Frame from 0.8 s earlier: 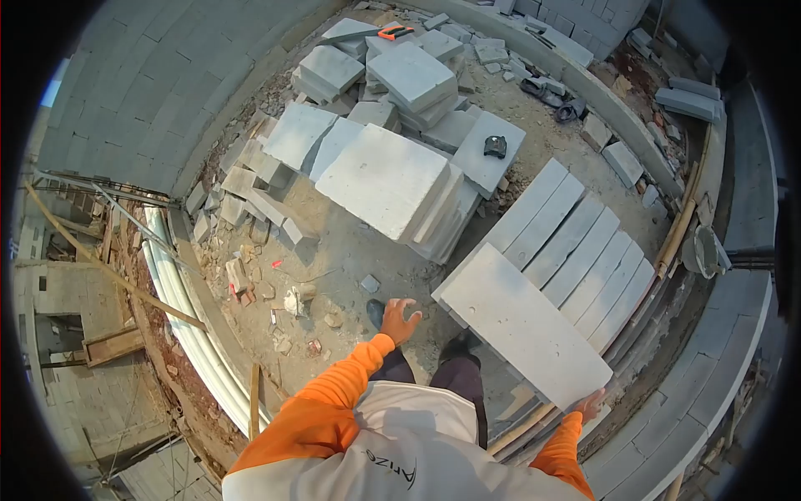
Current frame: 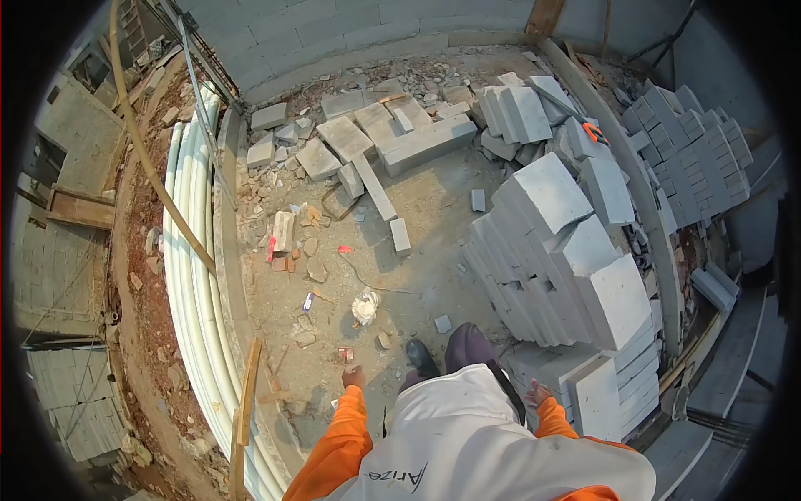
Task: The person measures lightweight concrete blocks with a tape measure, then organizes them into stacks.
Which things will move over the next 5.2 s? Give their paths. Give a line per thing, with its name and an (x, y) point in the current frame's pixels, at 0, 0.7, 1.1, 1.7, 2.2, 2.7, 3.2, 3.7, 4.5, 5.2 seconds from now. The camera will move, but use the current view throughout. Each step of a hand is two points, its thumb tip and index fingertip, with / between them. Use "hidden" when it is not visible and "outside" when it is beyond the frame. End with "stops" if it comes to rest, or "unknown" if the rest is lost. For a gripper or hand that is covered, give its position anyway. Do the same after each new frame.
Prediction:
long light-grey concrete block: (429, 142) (429, 142) (429, 142) (435, 143) (444, 141) (435, 129) (393, 150) (421, 255) (572, 450) (611, 445)
left hand: (358, 365)/(356, 366) (364, 274)/(359, 277) (393, 157)/(391, 162) (396, 165)/(399, 177) (414, 172)/(407, 162) (412, 145)/(405, 135) (372, 164)/(363, 143) (364, 239)/(368, 194) (535, 441)/(578, 417) (630, 412)/(641, 401)
right hand: (532, 380)/(532, 386) (454, 171)/(454, 176) (424, 168)/(423, 174) (429, 163)/(427, 170) (440, 170)/(438, 175) (435, 156)/(420, 158) (393, 186)/(369, 192) (404, 260)/(373, 256) (555, 460)/(567, 433) (584, 463)/(579, 443)

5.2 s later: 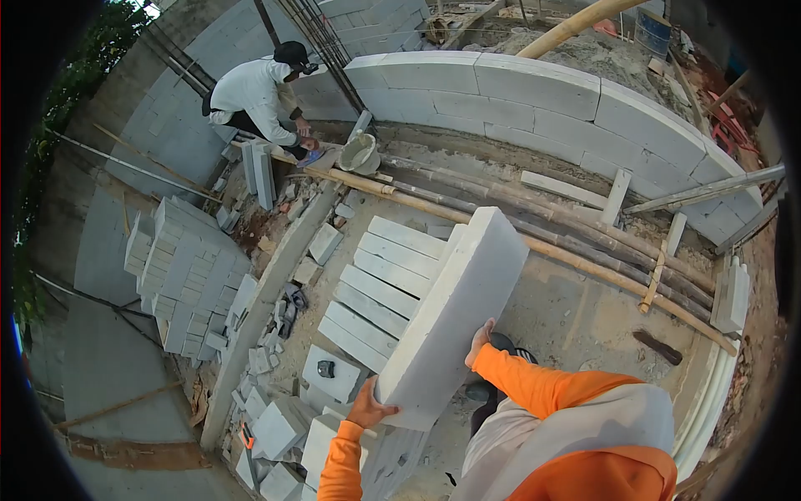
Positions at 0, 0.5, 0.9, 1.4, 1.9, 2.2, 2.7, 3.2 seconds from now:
long light-grey concrete block: (451, 313) (447, 312) (434, 308) (432, 320) (368, 286) (393, 295) stops
left hand: (399, 410)/(380, 378) (396, 371)/(381, 368) (384, 365)/(365, 364) (373, 385)/(385, 397) (312, 349)/(325, 358) (339, 354)/(351, 365) (394, 387)/(384, 388) outside
right hand: (492, 321)/(477, 338) (463, 312)/(480, 338) (466, 307)/(485, 325) (454, 234)/(473, 223) (388, 207)/(408, 202) (404, 220)/(426, 211) (408, 246)/(414, 224) (485, 427)/(483, 417)

